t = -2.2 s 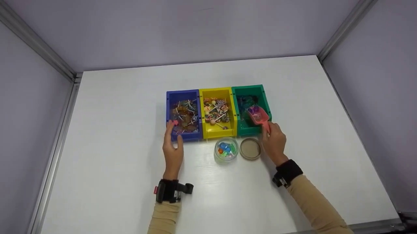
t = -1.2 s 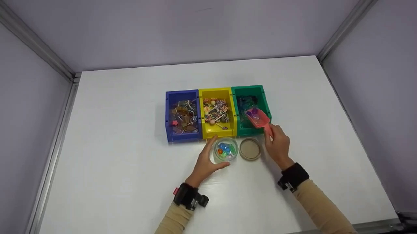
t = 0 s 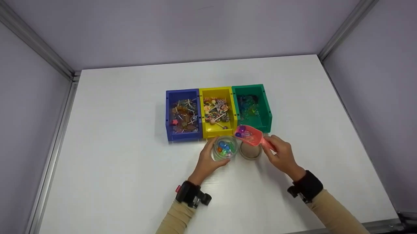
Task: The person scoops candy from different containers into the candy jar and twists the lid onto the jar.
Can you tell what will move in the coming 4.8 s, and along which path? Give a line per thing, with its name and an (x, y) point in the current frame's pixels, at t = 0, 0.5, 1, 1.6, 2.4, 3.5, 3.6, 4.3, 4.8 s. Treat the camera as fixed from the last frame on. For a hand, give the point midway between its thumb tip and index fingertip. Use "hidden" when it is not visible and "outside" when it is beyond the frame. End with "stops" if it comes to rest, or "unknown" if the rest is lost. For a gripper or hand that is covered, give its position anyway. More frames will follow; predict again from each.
pink plastic scoop: (251, 136) (248, 145) (245, 148) (244, 147) (242, 147) (243, 146) (243, 146) (248, 142) (255, 136)
left hand: (225, 146) (225, 146) (225, 146) (225, 146) (225, 146) (225, 146) (225, 146) (191, 131) (166, 124)
right hand: (261, 141) (258, 148) (256, 152) (253, 149) (253, 148) (254, 148) (254, 148) (259, 144) (267, 138)

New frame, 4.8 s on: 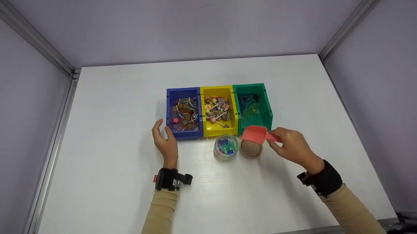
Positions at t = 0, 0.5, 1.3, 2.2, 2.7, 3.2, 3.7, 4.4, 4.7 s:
pink plastic scoop: (256, 135) (261, 127) (257, 121) (251, 119) (249, 120) (245, 121) (247, 122) (248, 115) (247, 113)
right hand: (268, 137) (273, 129) (269, 120) (257, 111) (252, 114) (247, 120) stops

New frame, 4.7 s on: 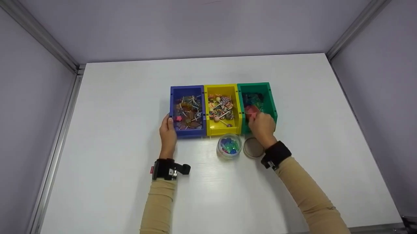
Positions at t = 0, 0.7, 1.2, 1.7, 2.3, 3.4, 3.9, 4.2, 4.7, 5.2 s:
pink plastic scoop: (251, 112) (251, 109) (251, 109) (252, 109) (253, 108) (257, 107) (260, 109) (261, 110) (262, 113) (262, 116)
left hand: (172, 115) (171, 115) (171, 115) (171, 115) (171, 115) (171, 115) (171, 115) (171, 116) (177, 123) (205, 130)
right hand: (254, 119) (251, 116) (252, 115) (253, 115) (255, 114) (261, 116) (264, 118) (267, 120) (267, 123) (269, 126)

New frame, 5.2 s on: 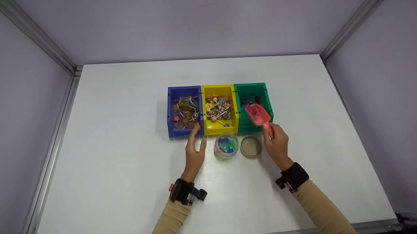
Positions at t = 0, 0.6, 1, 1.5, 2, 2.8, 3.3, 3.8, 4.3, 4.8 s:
pink plastic scoop: (259, 115) (260, 122) (258, 127) (253, 134) (250, 140) (246, 147) stops
left hand: (202, 130) (224, 140) (226, 142) stops
right hand: (265, 125) (268, 132) (267, 137) (264, 142) (262, 147) (256, 153) (256, 153) (255, 150) stops

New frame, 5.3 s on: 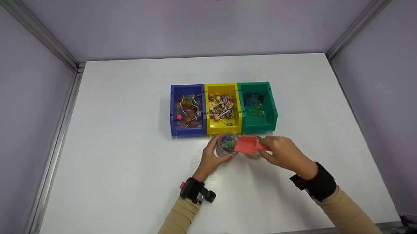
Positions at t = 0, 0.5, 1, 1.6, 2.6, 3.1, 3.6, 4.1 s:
pink plastic scoop: (247, 145) (247, 145) (248, 146) (252, 143) (266, 130) (262, 121) (256, 120) (253, 120)
left hand: (228, 142) (228, 142) (225, 141) (190, 128) (170, 111) (172, 113) unknown
right hand: (258, 148) (258, 148) (259, 149) (262, 147) (277, 134) (270, 126) (264, 122) (260, 120)

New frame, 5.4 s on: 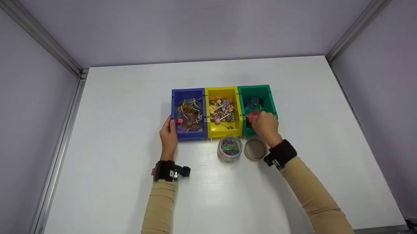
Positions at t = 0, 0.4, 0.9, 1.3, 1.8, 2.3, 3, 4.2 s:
pink plastic scoop: (252, 118) (252, 116) (252, 113) (252, 112) (252, 110) stops
right hand: (257, 121) (256, 119) (255, 118) (254, 118) (254, 116) (252, 113) (252, 112) (254, 116)

